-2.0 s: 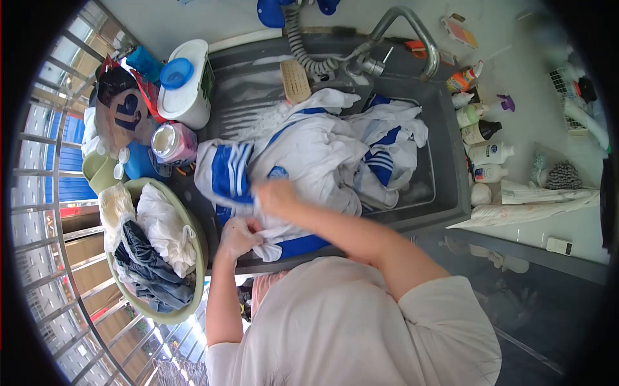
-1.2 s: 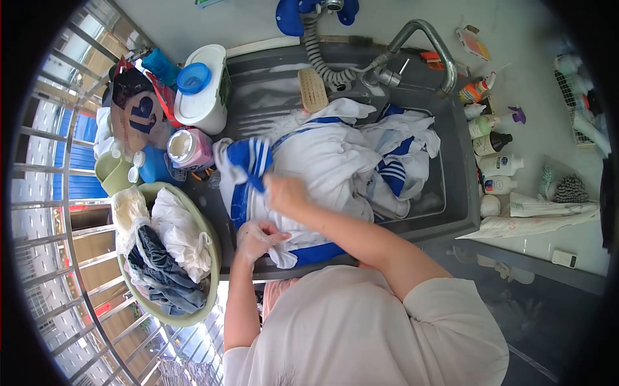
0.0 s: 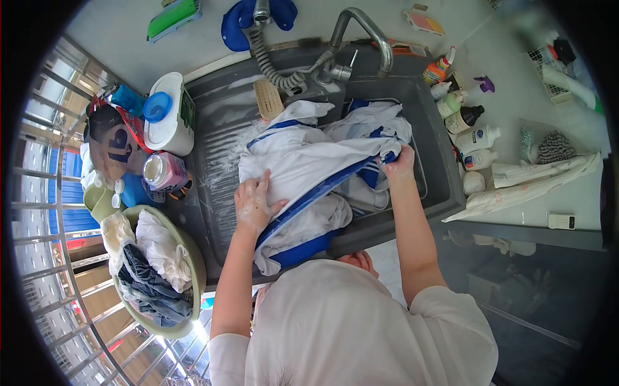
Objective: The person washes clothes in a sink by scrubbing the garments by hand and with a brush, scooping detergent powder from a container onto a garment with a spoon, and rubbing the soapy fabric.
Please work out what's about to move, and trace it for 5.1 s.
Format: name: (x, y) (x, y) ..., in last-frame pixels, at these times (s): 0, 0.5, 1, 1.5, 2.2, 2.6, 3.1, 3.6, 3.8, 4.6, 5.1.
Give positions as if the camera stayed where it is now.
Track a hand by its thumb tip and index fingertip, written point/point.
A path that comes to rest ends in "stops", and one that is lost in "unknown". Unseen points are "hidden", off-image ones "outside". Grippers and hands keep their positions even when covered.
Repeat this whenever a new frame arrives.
white jacket with blue stripes: (302, 179) (289, 181) (278, 184) (283, 176) (284, 181) (289, 178) (295, 180) (303, 182) (301, 177) (288, 188) (292, 177)
left hand: (282, 203)/(267, 171) (292, 235)/(260, 198) (281, 216)/(252, 184) (269, 207)/(262, 187) (239, 213)/(234, 203) (282, 192)/(279, 181) (282, 183)/(274, 188) (264, 188)/(273, 174) (246, 185)/(263, 181) (274, 213)/(246, 192) (282, 213)/(257, 184)
right hand: (394, 135)/(386, 127) (267, 198)/(253, 180) (256, 163)/(253, 142) (260, 205)/(265, 203) (350, 149)/(348, 156) (294, 187)/(304, 171) (306, 175)/(309, 167) (291, 186)/(297, 183) (249, 209)/(253, 203) (262, 159)/(273, 153) (243, 181)/(247, 178)

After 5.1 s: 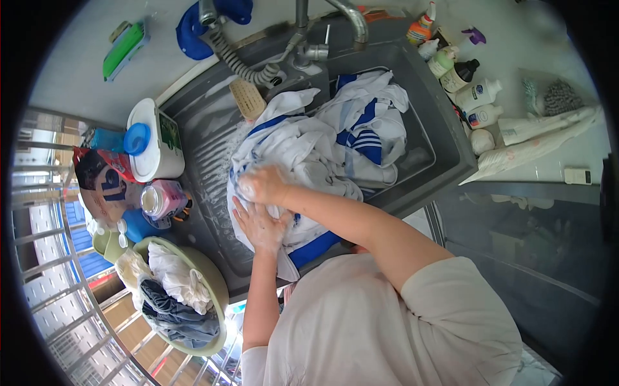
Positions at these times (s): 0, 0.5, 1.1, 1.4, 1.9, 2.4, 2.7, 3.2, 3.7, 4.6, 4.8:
white jacket with blue stripes: (290, 174) (296, 179) (307, 167) (300, 175) (300, 174) (284, 167) (281, 168) (287, 174) (303, 181) (300, 171) (302, 170)
left hand: (288, 212)/(256, 189) (295, 203)/(242, 187) (289, 202)/(290, 197) (297, 247)/(291, 244) (223, 228)/(232, 203) (256, 162)/(236, 165) (232, 142)/(211, 148) (254, 147)/(236, 149) (263, 231)/(249, 224) (309, 206)/(295, 181) (302, 206)/(301, 186)
right hand: (240, 189)/(244, 186) (326, 142)/(336, 143) (354, 149)/(349, 147) (347, 148)/(331, 149) (261, 222)/(248, 207) (246, 193)/(240, 186) (220, 176)/(214, 170) (306, 130)/(307, 124) (330, 93)/(306, 103) (345, 101)/(318, 87) (357, 91)/(341, 86)

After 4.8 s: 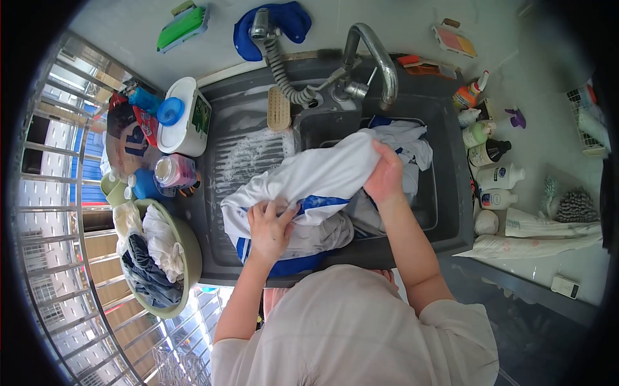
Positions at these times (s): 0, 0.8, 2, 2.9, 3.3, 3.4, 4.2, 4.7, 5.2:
white jacket with blue stripes: (300, 198) (304, 199) (282, 191) (280, 198) (290, 194) (290, 196) (284, 197) (278, 202) (269, 187)
left hand: (290, 227)/(296, 211) (280, 189)/(255, 176) (196, 192)/(186, 202) (277, 220)/(245, 184) (293, 200)/(271, 180) (293, 200)/(280, 184) (284, 217)/(256, 184) (278, 208)/(252, 179) (275, 202)/(245, 173)
right hand: (374, 145)/(362, 135) (392, 139)/(378, 135) (322, 194)/(320, 177) (298, 181)/(302, 157) (301, 162)/(307, 158) (292, 178)/(299, 175) (264, 144)/(273, 137) (258, 237)/(263, 232) (238, 159)/(246, 157)

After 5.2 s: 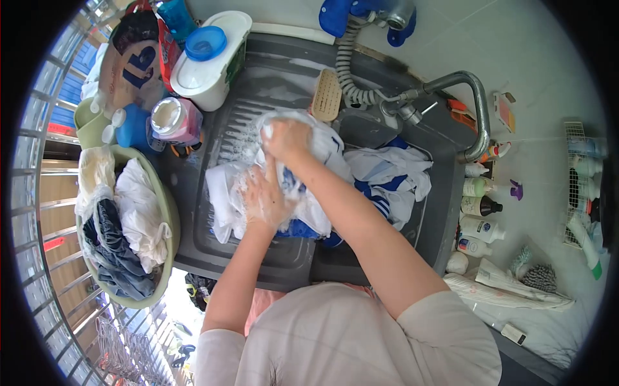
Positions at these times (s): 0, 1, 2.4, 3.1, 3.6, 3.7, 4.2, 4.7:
white jacket with blue stripes: (290, 179) (289, 184) (279, 184) (297, 216) (290, 193) (285, 192) (302, 183) (313, 201)
left hand: (290, 197)/(269, 153) (290, 191)/(276, 162) (254, 139)/(247, 133) (280, 253)/(272, 219) (276, 182)/(260, 163) (262, 159)/(248, 145) (262, 135)/(272, 129) (266, 190)/(262, 177)
right hand: (262, 134)/(271, 134) (271, 162)/(278, 168) (264, 138)/(267, 138) (308, 240)/(314, 232) (266, 156)/(266, 151) (259, 131)/(260, 127) (270, 250)/(265, 218) (356, 165)/(362, 147)

